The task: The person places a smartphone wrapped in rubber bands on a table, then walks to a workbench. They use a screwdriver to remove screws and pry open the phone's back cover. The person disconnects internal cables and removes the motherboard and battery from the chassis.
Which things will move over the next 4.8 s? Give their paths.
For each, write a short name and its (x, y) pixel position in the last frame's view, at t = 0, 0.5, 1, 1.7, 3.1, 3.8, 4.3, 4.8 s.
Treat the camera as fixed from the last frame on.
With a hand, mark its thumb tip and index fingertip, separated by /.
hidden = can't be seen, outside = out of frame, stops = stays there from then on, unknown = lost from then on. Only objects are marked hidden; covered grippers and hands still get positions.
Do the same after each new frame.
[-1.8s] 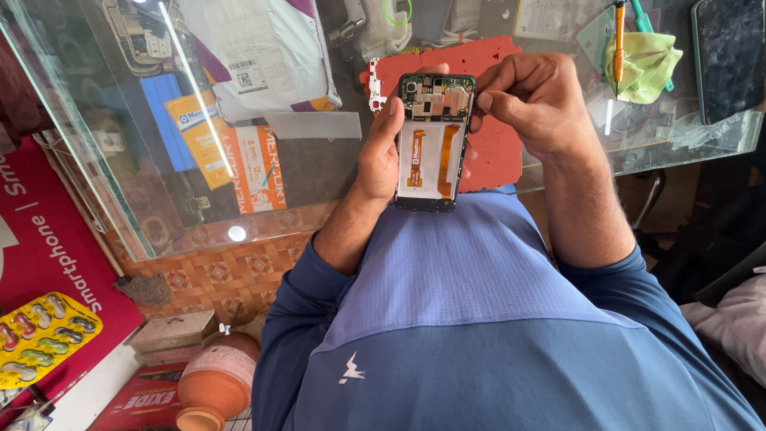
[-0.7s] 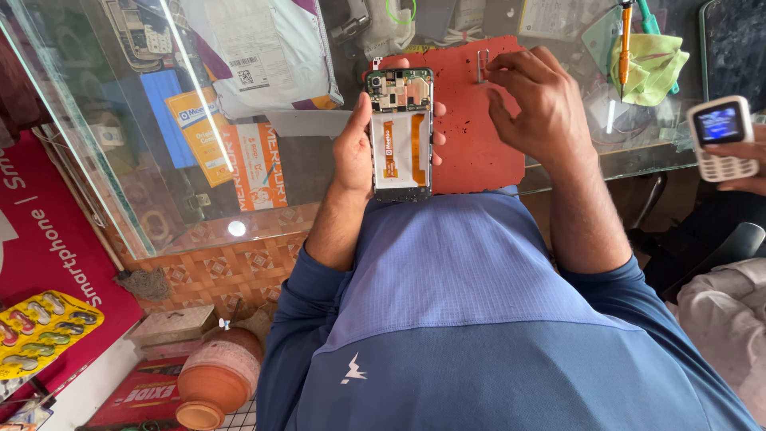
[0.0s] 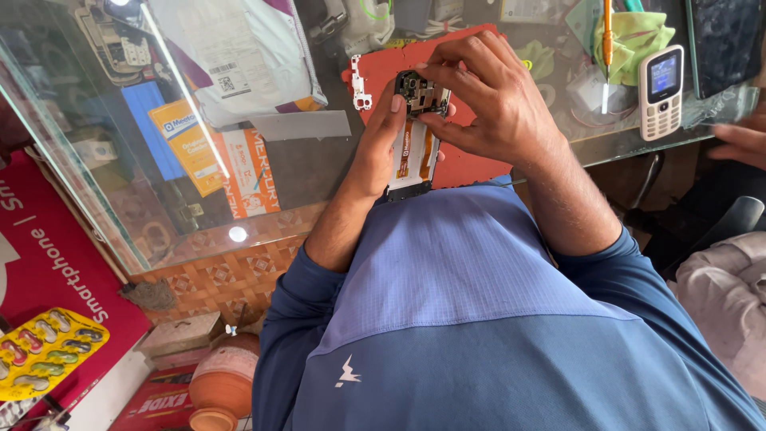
opened smartphone chassis: (414, 138) (419, 136) (421, 137) (421, 137) (432, 138) stops
left hand: (393, 95)/(428, 75) (395, 90)/(440, 86) (397, 93)/(444, 93) (393, 94)/(437, 83) (395, 104)/(406, 82) (420, 121)/(416, 76) (415, 114)/(410, 83) (415, 121)/(409, 88)
right hand: (429, 116)/(427, 69) (436, 113)/(437, 66) (436, 112)/(435, 68) (435, 115)/(434, 69) (452, 118)/(440, 68) (449, 118)/(446, 76) (449, 120)/(442, 98) (447, 121)/(447, 100)

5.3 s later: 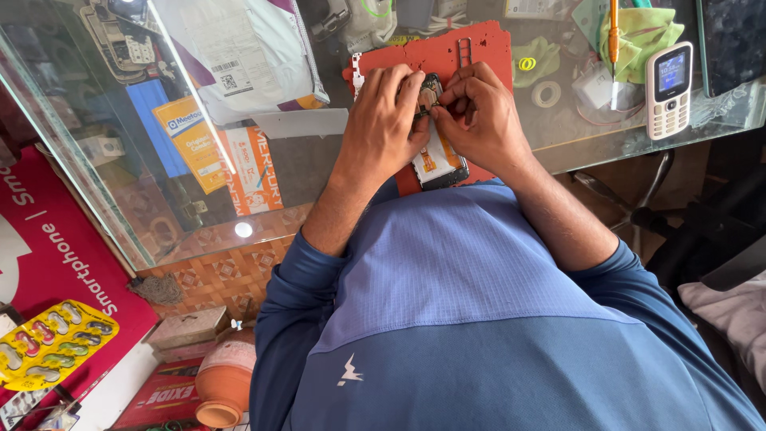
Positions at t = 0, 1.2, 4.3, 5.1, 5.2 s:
opened smartphone chassis: (436, 144) (436, 144) (482, 83) (458, 94) (457, 97)
phone motherboard: (427, 101) (434, 144) (448, 105) (439, 113) (439, 118)
left hand: (420, 120)/(419, 75) (366, 117)/(368, 101) (459, 115)/(442, 81) (458, 122)/(431, 93) (458, 127)/(433, 95)
right hand: (438, 114)/(446, 104) (457, 127)/(446, 113) outside (585, 39)/(591, 26) (547, 52)/(552, 39)

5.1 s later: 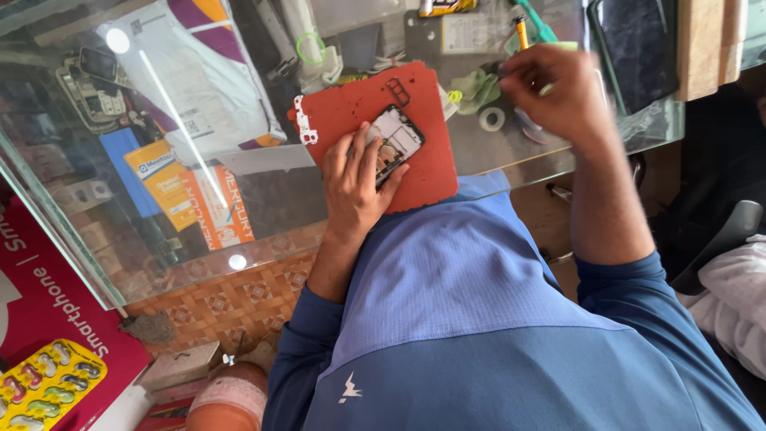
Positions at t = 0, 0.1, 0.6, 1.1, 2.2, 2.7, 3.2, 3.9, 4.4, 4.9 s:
phone motherboard: (387, 157) (387, 161) (380, 164) (379, 173) (397, 160) (382, 170) (391, 163) stops
left hand: (406, 163)/(377, 139) (407, 168)/(378, 141) (403, 173)/(374, 145) (403, 175)/(370, 154) (406, 170)/(388, 144) (370, 152)/(356, 126) (381, 161)/(372, 145) stops
right hand: (511, 82)/(514, 71) (480, 95)/(483, 83) (444, 112)/(447, 104) (413, 130)/(415, 118) (438, 125)/(441, 120) (432, 119)/(432, 110) (412, 127)/(410, 120) (411, 119)/(413, 114) stops

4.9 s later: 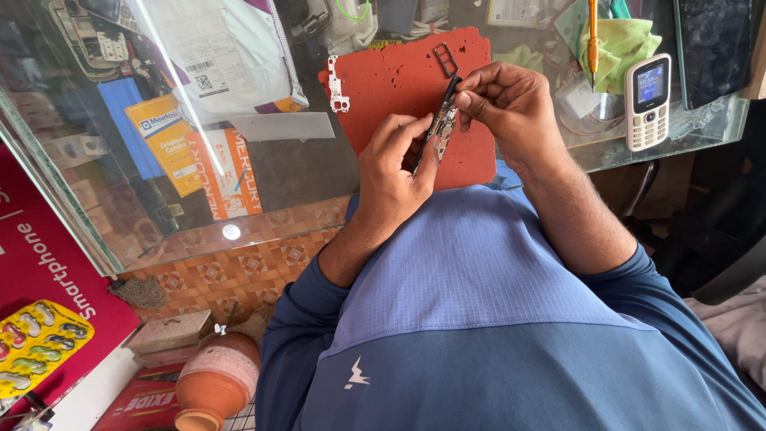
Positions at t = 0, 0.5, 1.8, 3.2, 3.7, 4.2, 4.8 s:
opened smartphone chassis: (438, 123) (440, 121) (441, 120) (434, 123) (434, 127) (431, 133) (429, 137)
left hand: (437, 137)/(432, 118) (437, 133)/(438, 101) (432, 126)/(437, 97) (430, 143)/(414, 95) (426, 144)/(417, 98) stops
right hand: (462, 97)/(465, 90) (458, 97)/(459, 89) (502, 68)/(500, 57) (453, 112)/(452, 102) (452, 108)/(463, 102) (464, 99)/(460, 87) (462, 121)/(449, 110)

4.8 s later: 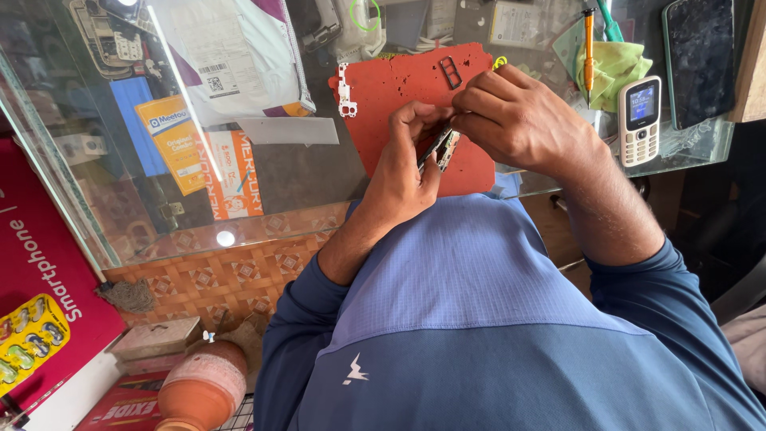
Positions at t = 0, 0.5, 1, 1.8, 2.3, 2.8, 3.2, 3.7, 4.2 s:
opened smartphone chassis: (434, 145) (433, 146) (432, 147) (423, 131) stops
left hand: (433, 153)/(430, 108) (431, 155)/(431, 108) (433, 153)/(429, 106) (417, 138)/(415, 96) (416, 134)/(409, 92) (417, 133)/(407, 92) (419, 132)/(409, 93) stops
right hand: (467, 131)/(455, 119) (468, 130)/(455, 113) (470, 114)/(467, 102) (460, 112)/(451, 99) (450, 113)/(434, 98) (447, 115)/(445, 97) (446, 116)/(445, 96) (445, 116)/(446, 93) (448, 110)/(454, 95)

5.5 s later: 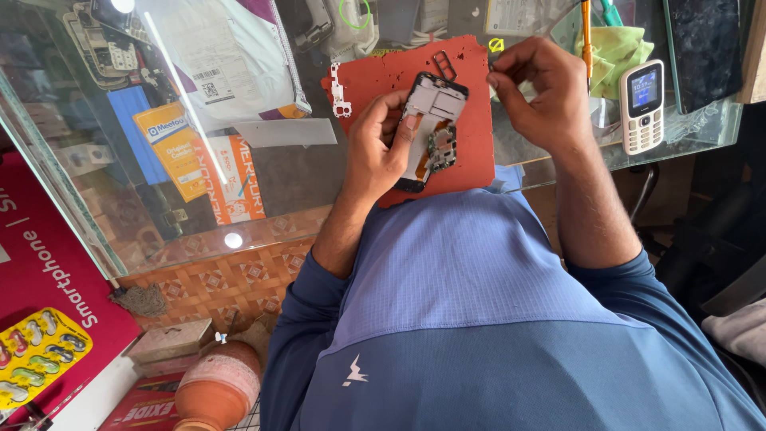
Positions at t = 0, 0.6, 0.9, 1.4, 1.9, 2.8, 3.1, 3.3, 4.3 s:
right hand: (491, 78)/(503, 65) (440, 93)/(442, 84) (438, 91)/(438, 84) (453, 79)/(456, 75) (457, 120)/(445, 109) (457, 125)/(450, 114) (459, 121)/(449, 111) (456, 128)/(450, 111) (463, 89)/(467, 83)

